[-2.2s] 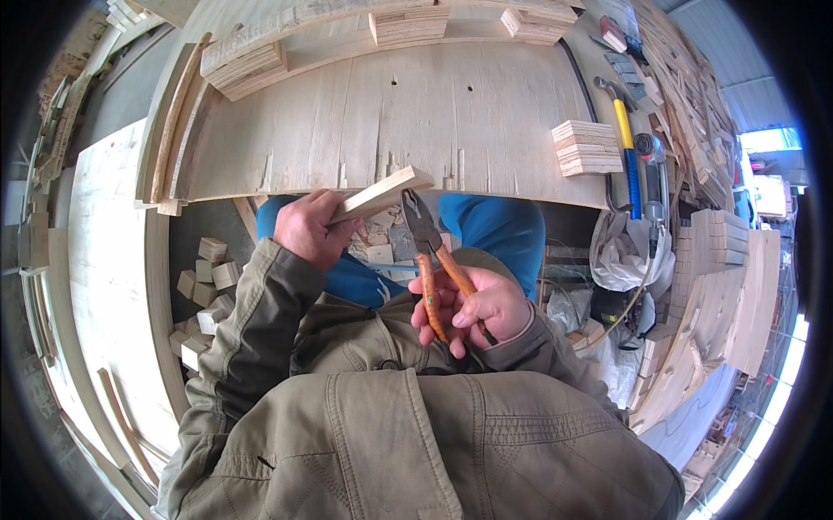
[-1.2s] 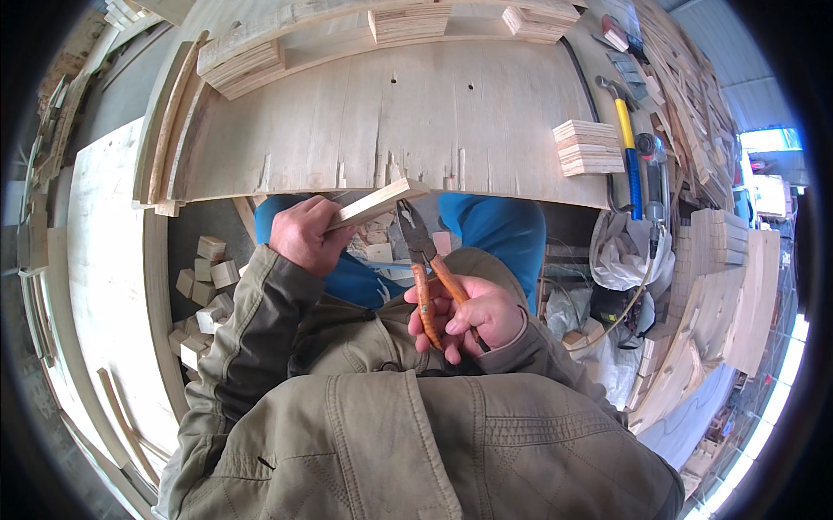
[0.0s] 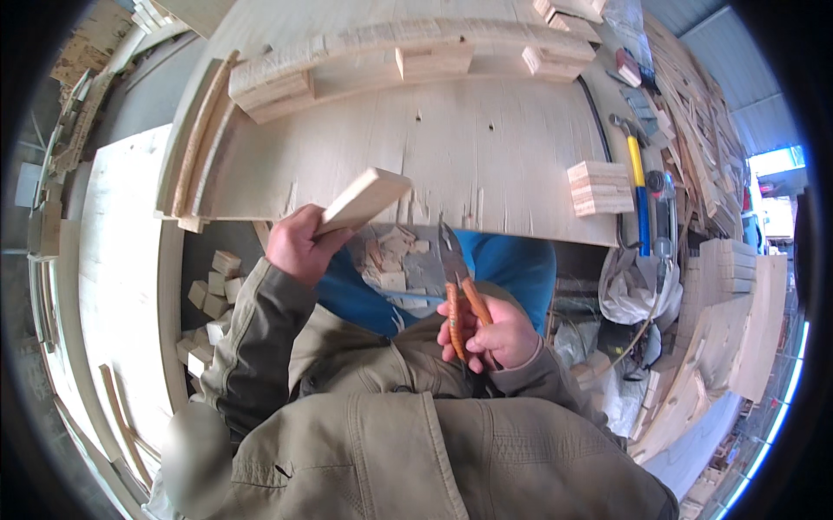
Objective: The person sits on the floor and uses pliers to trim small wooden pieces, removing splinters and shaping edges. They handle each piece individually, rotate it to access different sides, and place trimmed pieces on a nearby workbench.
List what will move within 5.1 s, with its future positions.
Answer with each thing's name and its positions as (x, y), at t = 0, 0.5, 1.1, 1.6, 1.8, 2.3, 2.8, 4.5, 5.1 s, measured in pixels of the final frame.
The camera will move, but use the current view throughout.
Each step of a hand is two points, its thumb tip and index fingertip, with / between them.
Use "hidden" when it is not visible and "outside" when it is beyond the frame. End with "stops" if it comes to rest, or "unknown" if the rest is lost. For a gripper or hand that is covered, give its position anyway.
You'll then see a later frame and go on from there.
orange-handled pliers: (457, 277) (489, 261) (511, 253) (540, 226) (537, 208) (531, 205) (534, 207) (534, 198) (536, 178)
short light wooden slat: (358, 204) (229, 187) (259, 179) outside outside outside outside outside outside
left hand: (341, 233)/(329, 223) (193, 170)/(203, 160) (211, 141)/(227, 136) outside outside outside outside (269, 14)/(259, 6) (191, 166)/(167, 147)
right hand: (474, 347)/(440, 308) (493, 322)/(471, 287) (508, 309)/(492, 273) (525, 275)/(518, 236) (526, 251)/(519, 221) (525, 242)/(517, 211) (526, 243)/(520, 215) (528, 239)/(523, 212) (529, 221)/(523, 193)

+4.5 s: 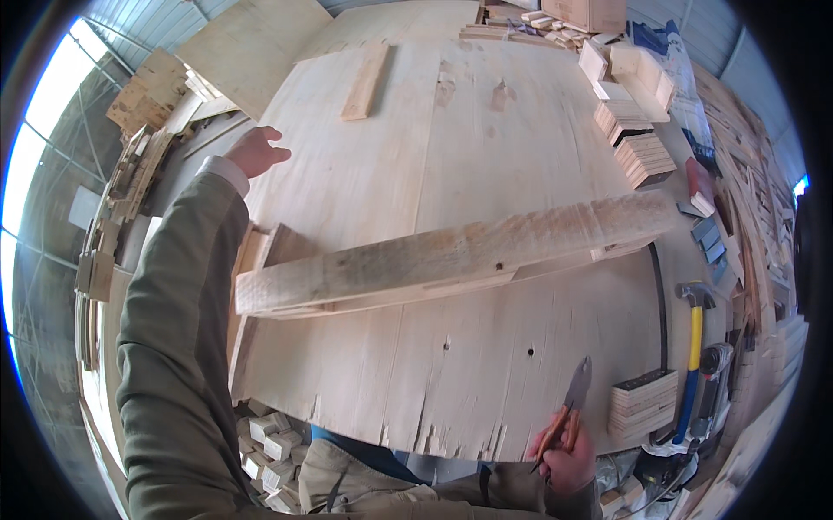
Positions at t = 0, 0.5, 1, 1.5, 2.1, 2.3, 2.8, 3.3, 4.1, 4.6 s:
orange-handled pliers: (570, 408) (577, 386) (582, 382) (584, 379) (587, 379) (587, 379) (586, 378) (585, 382) (509, 458) (482, 485)
long weathered wooden slat: (252, 320) (252, 320) (252, 320) (252, 320) (264, 323) (262, 325) (243, 312) (248, 391) (313, 494) (354, 502)
left hand: (287, 156)/(277, 139) (223, 338)/(199, 306) (254, 376)/(239, 359) (241, 365)/(241, 365) (272, 381)/(258, 363) (271, 381)/(256, 368) (252, 376)/(242, 374) (285, 462)/(287, 438) (296, 515)/(311, 474) outside/(356, 494)
right hand: (551, 454)/(554, 424) (560, 430)/(560, 398) (564, 420)/(566, 391) (566, 416)/(568, 386) (569, 418)/(571, 387) (568, 418)/(570, 387) (568, 418)/(569, 386) (565, 418)/(567, 388) (498, 497)/(493, 466) outside/(472, 494)

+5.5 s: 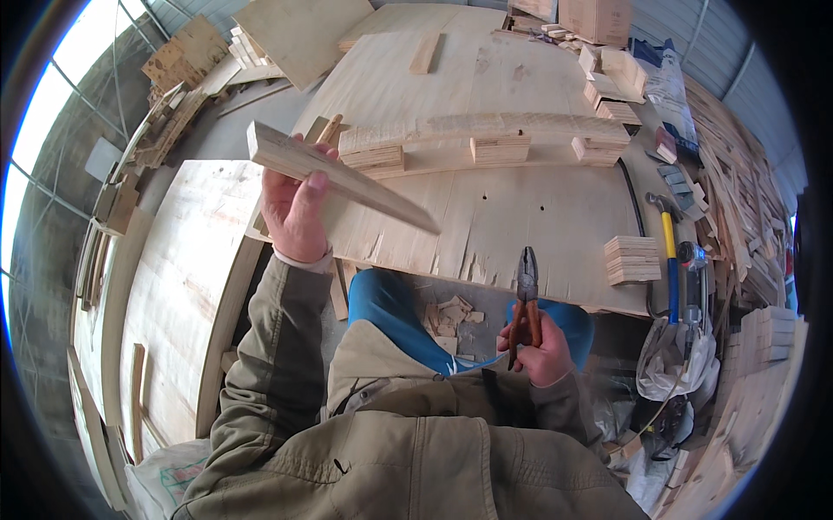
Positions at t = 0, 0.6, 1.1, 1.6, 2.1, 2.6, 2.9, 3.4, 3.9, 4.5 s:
orange-handled pliers: (527, 299) (491, 253) (482, 250) (486, 246) (499, 250) (507, 260) (514, 262) (525, 274) (544, 288) (508, 314)
long weathered wooden slat: (341, 179) (446, 266) (453, 273) (455, 276) (464, 273) (475, 272) (478, 273) (482, 281) (435, 273) (414, 281)
left hand: (317, 174)/(303, 142) (465, 226)/(461, 216) (472, 230)/(468, 219) (479, 234)/(471, 219) (461, 344)/(447, 268) (454, 349)/(449, 276) (456, 349)/(453, 275) (446, 358)/(454, 284) (415, 356)/(423, 284) (411, 347)/(411, 279)
right hand: (524, 351)/(514, 310) (474, 310)/(481, 253) (460, 302)/(470, 248) (454, 291)/(467, 241) (468, 294)/(482, 251) (478, 300)/(488, 262) (484, 304)/(493, 266) (513, 319)/(518, 277) (529, 323)/(535, 291) (525, 337)/(517, 313)

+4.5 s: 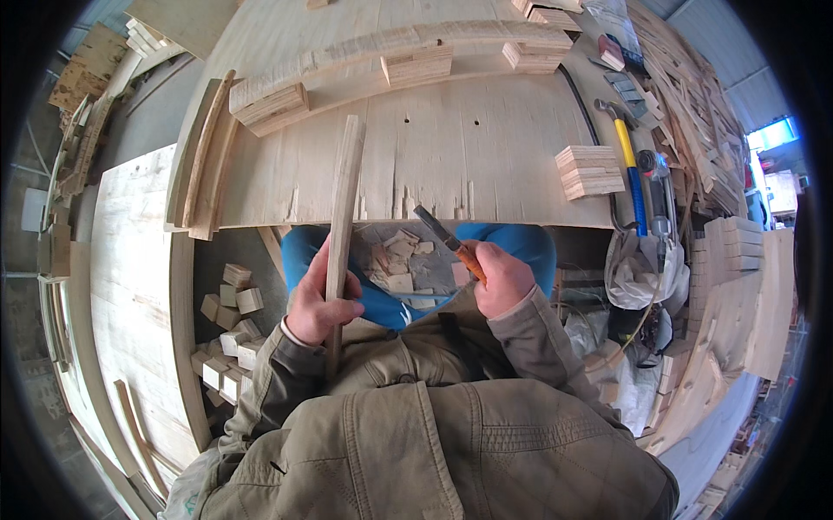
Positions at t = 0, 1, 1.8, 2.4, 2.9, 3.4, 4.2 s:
orange-handled pliers: (458, 248) (446, 251) (460, 206) (493, 199) (496, 197) (509, 168) (522, 173)
long weathered wooden slat: (341, 234) (332, 247) (378, 248) (377, 247) (286, 184) (259, 2) outside
left hand: (357, 311)/(339, 232) (333, 309)/(349, 295) (356, 339)/(374, 321) (352, 341)/(369, 326) (293, 250)/(303, 211) (263, 34)/(245, 23) outside
right hand: (483, 271)/(468, 246) (481, 270)/(470, 226) (479, 243)/(464, 216) (485, 244)/(474, 214) (500, 241)/(490, 209) (512, 196)/(503, 177) (515, 204)/(507, 178)

